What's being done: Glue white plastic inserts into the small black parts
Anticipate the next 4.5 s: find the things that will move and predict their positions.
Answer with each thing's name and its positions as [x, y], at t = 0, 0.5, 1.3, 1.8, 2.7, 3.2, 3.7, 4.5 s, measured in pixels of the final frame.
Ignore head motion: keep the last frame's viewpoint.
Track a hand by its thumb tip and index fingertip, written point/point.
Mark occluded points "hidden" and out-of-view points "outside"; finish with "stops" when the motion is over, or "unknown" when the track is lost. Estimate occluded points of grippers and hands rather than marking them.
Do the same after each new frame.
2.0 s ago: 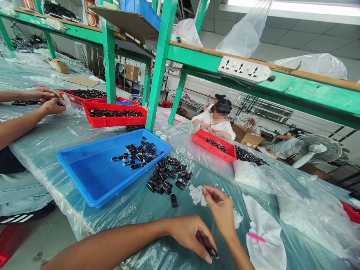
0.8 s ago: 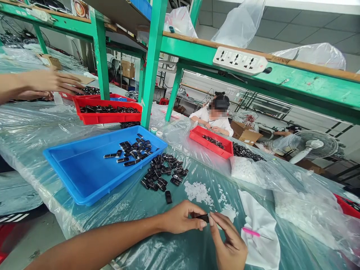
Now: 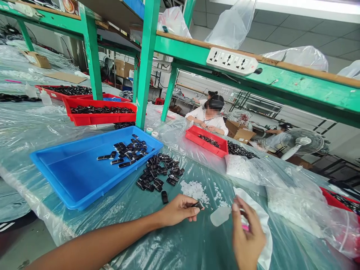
small black plastic part: [195, 205] [196, 208] [199, 216] [197, 213] [197, 215] [187, 188] hidden hidden
tiny white plastic insert: [201, 205] [202, 209] [205, 214] [204, 212] hidden hidden hidden hidden
left hand: [203, 211]/[206, 214] [203, 215]/[205, 218] [206, 222]/[206, 228] [205, 220]/[201, 227] [200, 201]/[206, 223] [195, 190]/[196, 192] [150, 135]/[143, 130] [101, 261]/outside
right hand: [233, 209]/[233, 199] [233, 207]/[233, 209] [210, 220]/[209, 218] [208, 220]/[205, 215] [206, 215]/[203, 208] [210, 220]/[207, 212] unknown

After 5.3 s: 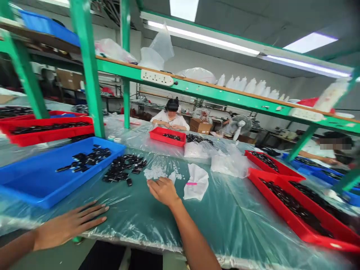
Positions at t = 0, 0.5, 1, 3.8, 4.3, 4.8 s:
right hand: [148, 189]/[148, 182] [157, 182]/[155, 175] [161, 180]/[161, 172] unknown

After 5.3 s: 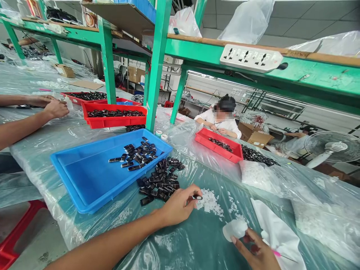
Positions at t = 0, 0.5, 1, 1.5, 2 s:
small black plastic part: [196, 197] [205, 218] [207, 224] stops
translucent glue squeeze bottle: [235, 229] [245, 231] [238, 234] [236, 237] [237, 240]
left hand: [196, 201]/[203, 198] [207, 224]/[213, 216] [212, 238]/[214, 225] [212, 240]/[214, 227] [212, 239]/[216, 228]
right hand: [234, 236]/[237, 232] [253, 234]/[240, 224] [248, 230]/[240, 237] [239, 229]/[230, 227] [239, 233]/[236, 232]

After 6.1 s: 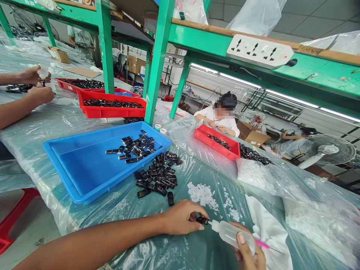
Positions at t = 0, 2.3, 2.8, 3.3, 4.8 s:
left hand: [205, 231]/[211, 223] [206, 237]/[209, 225] [206, 239]/[208, 226] [206, 237]/[209, 224] [203, 231]/[211, 227]

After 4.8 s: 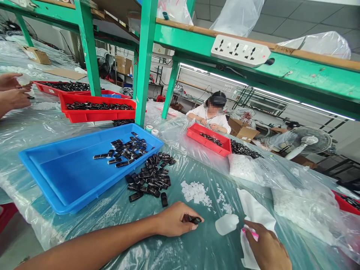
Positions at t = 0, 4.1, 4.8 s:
small black plastic part: [193, 220] [195, 236] [191, 237]
left hand: [196, 228]/[204, 223] [195, 250]/[207, 241] [194, 248]/[207, 245]
right hand: [248, 228]/[244, 221] [207, 218]/[201, 209] [204, 205]/[196, 199]

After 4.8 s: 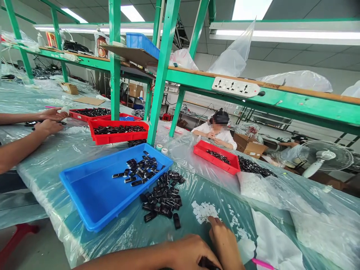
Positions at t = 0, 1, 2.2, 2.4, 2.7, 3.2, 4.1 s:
small black plastic part: [208, 264] [215, 249] [213, 241] [212, 230] [207, 225] [210, 233] [212, 240]
tiny white plastic insert: hidden [224, 240] [217, 239] [215, 229] [211, 227] [215, 233] [218, 240]
left hand: outside [220, 262]/[221, 263] [219, 245]/[216, 262] [217, 235]/[216, 250] [214, 229]/[218, 237] [217, 238]/[221, 243] [219, 242]/[224, 255]
right hand: [218, 228]/[208, 221] [227, 240]/[224, 230] [222, 247]/[217, 236] [226, 241]/[218, 227] [230, 238]/[228, 228] [232, 242]/[226, 235] [231, 239]/[224, 237]

